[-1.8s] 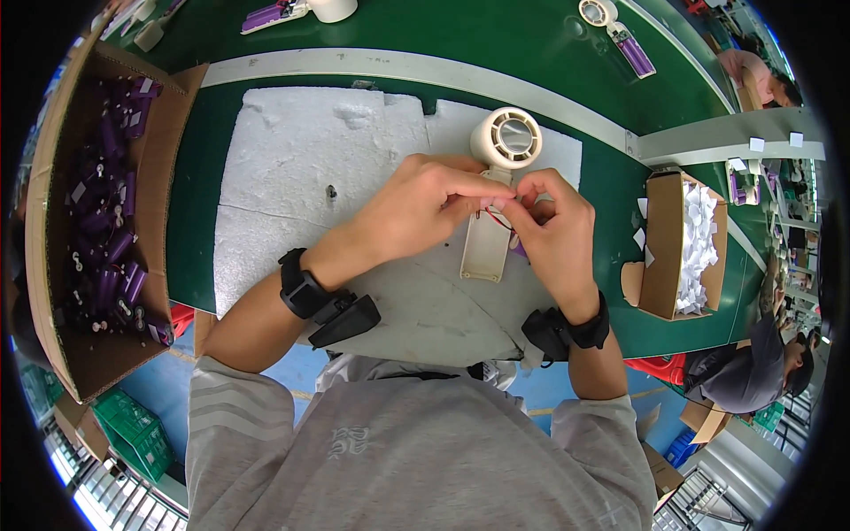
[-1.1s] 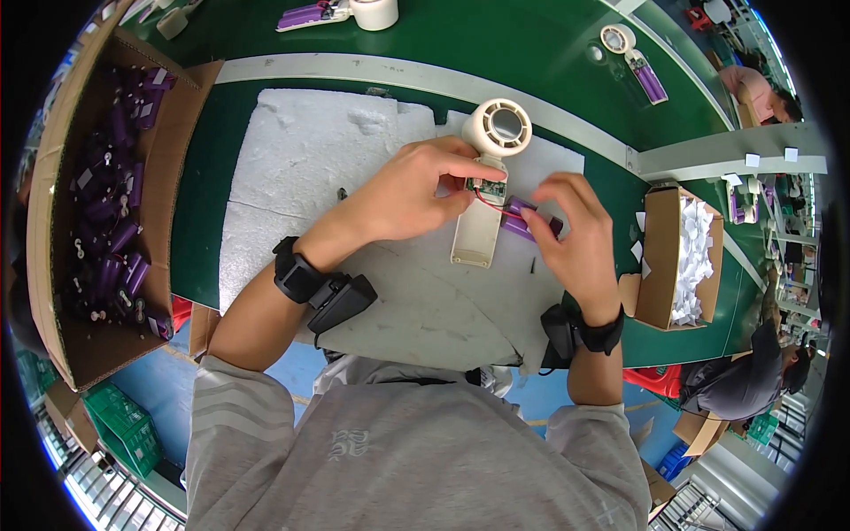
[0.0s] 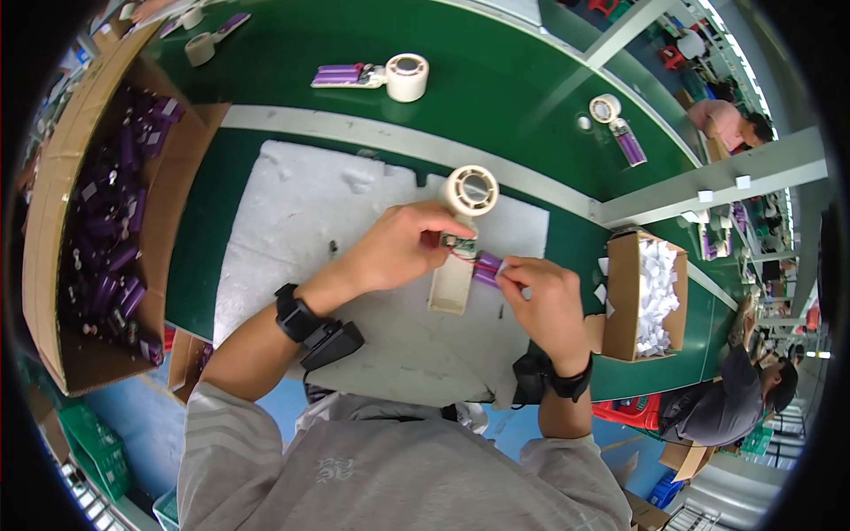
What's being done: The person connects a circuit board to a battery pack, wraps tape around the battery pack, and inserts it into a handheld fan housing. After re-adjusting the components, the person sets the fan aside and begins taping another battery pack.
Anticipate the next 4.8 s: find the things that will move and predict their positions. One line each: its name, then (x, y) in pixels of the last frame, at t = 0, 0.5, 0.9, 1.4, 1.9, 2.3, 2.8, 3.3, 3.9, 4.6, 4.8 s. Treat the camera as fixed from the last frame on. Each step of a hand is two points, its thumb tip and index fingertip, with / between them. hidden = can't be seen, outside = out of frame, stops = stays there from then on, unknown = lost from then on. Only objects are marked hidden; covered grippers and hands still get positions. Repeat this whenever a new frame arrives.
purple battery pack: (497, 272) (490, 271) (497, 269) (499, 270) (494, 286) (487, 304) (491, 289) (449, 302) (451, 288) stops
right hand: (506, 280)/(512, 274) (501, 282)/(506, 279) (522, 275)/(524, 268) (596, 243)/(596, 229) (486, 297)/(489, 254) (499, 332)/(471, 246) (483, 332)/(482, 244) (444, 335)/(447, 272) (452, 319)/(457, 271) stops

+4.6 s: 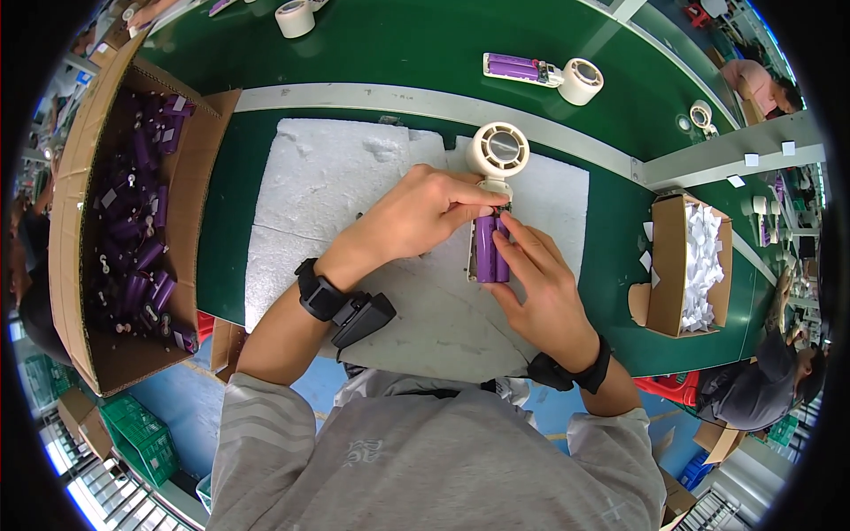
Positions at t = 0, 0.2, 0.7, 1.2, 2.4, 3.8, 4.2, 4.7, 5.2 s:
cream handheld fan housing: (494, 202) (495, 203) (495, 198) (498, 200) (554, 35) stops
purple battery pack: (491, 248) (491, 248) (490, 243) (491, 246) (561, 56) stops
white tape backing square: hidden hidden hidden hidden hidden (514, 186) (508, 200) (502, 206) (504, 190)
left hand: (483, 213)/(508, 195) (485, 214)/(508, 197) (483, 244)/(505, 198) (484, 241)/(506, 198) (225, 92)/(226, 92) (511, 191)/(519, 160) (499, 192)/(512, 162) (497, 201)/(518, 175) (483, 190)/(510, 164)
right hand: (492, 288)/(495, 238) (491, 288)/(494, 237) (489, 279)/(503, 222) (492, 283)/(498, 219) (505, 218)/(503, 201) (514, 207)/(512, 234) (517, 204)/(516, 227) (532, 198)/(537, 186) (534, 197)/(542, 189)

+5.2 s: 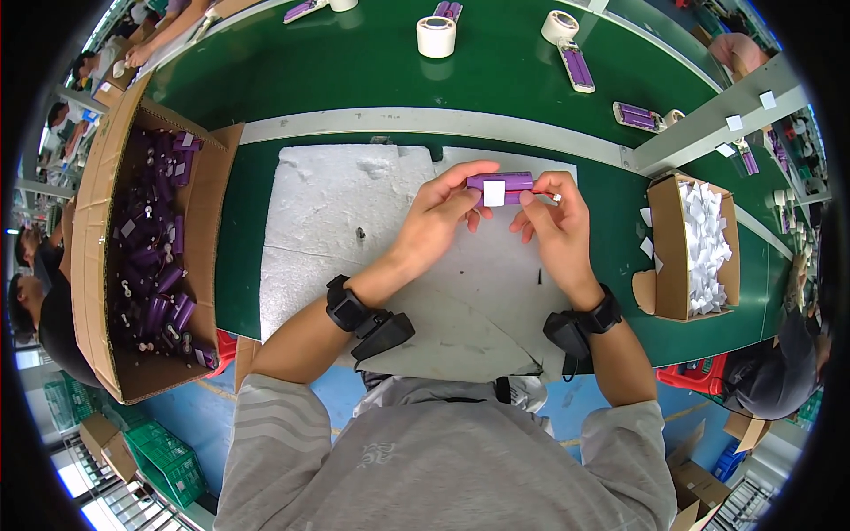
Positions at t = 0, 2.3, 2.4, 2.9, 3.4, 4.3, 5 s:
purple battery pack: (499, 189) (497, 204) stops
left hand: (474, 196)/(497, 168) (500, 214)/(519, 180) (503, 217)/(522, 182) (508, 219)/(526, 181) (503, 210)/(523, 175) (500, 206)/(520, 176) (505, 217)/(518, 174)
right hand: (524, 196)/(531, 188) (499, 223)/(494, 222) (502, 221)/(497, 227) (512, 223)/(497, 227) (513, 220)/(497, 224) (508, 219)/(500, 229) (518, 226)/(510, 232)

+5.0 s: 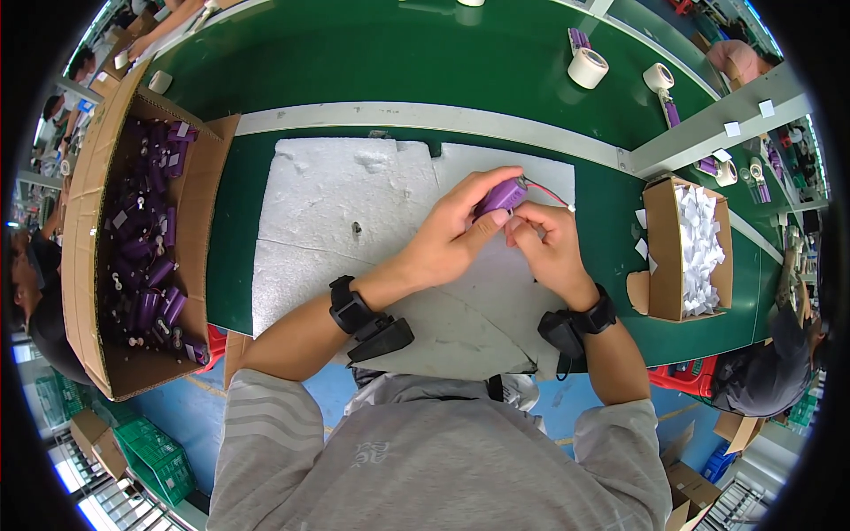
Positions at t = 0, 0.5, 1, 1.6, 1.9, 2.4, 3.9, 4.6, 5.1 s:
purple battery pack: (501, 200) (450, 174) (449, 177) (449, 181) (451, 179) (456, 179) (461, 184) (466, 190) (467, 191)
white paper scraps: (640, 248) (640, 248) (640, 248) (640, 248) (640, 248) (640, 248) (640, 248) (627, 240) (617, 234)
left hand: (504, 215)/(517, 172) (455, 168)/(457, 136) (455, 177)/(457, 143) (450, 179)/(457, 145) (453, 178)/(460, 144) (466, 180)/(468, 149) (470, 185)/(474, 153) (478, 194)/(481, 161) (484, 197)/(483, 163)
right hand: (515, 223)/(507, 230) (620, 172)/(603, 174) (589, 164)/(577, 160) (547, 175)/(540, 173) (577, 175)/(570, 168) (690, 218)/(690, 197) (671, 253)/(671, 217) (619, 243)/(627, 214) (630, 246)/(637, 217)

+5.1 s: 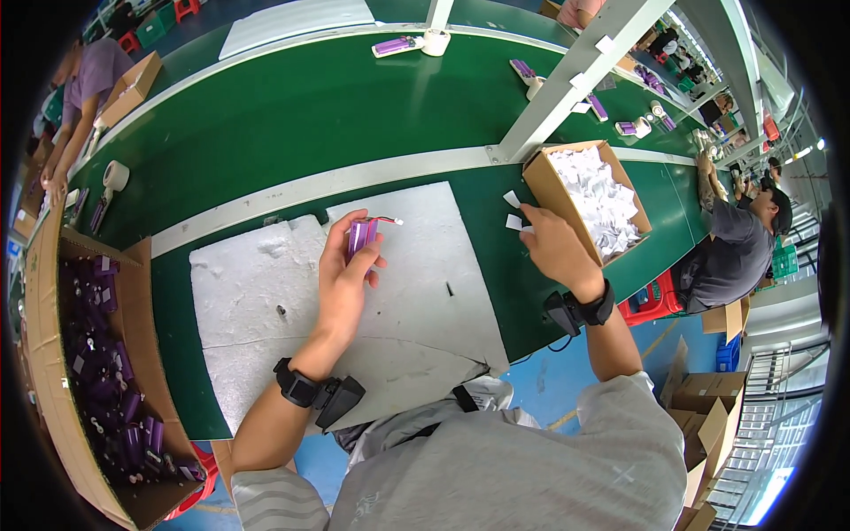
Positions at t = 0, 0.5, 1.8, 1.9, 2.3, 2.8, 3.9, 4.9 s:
purple battery pack: (361, 243) (363, 240) hidden hidden (372, 236) (395, 237) (394, 244) (396, 251)
right hand: (530, 226)/(527, 198) (513, 225)/(514, 188) (516, 233)/(513, 226) (522, 230)/(519, 223) (599, 188)/(614, 165) (403, 264)/(399, 234) (408, 260)/(401, 243) (406, 267)/(399, 240)

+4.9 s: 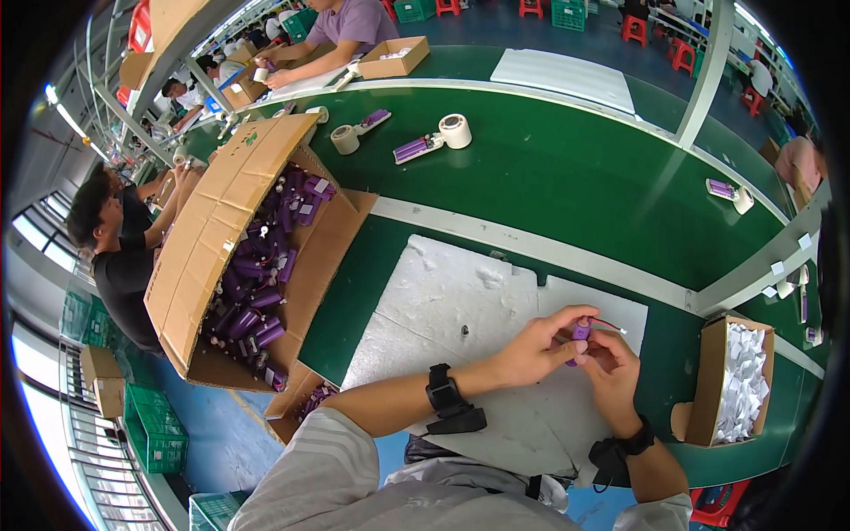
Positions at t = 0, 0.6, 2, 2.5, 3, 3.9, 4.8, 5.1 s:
left hand: (582, 345)/(598, 312) (583, 350)/(597, 318) (584, 350)/(591, 310) (582, 339)/(590, 319) (581, 327)/(585, 326) (573, 321)/(577, 325) (577, 332)/(580, 327) (577, 334)/(581, 326)

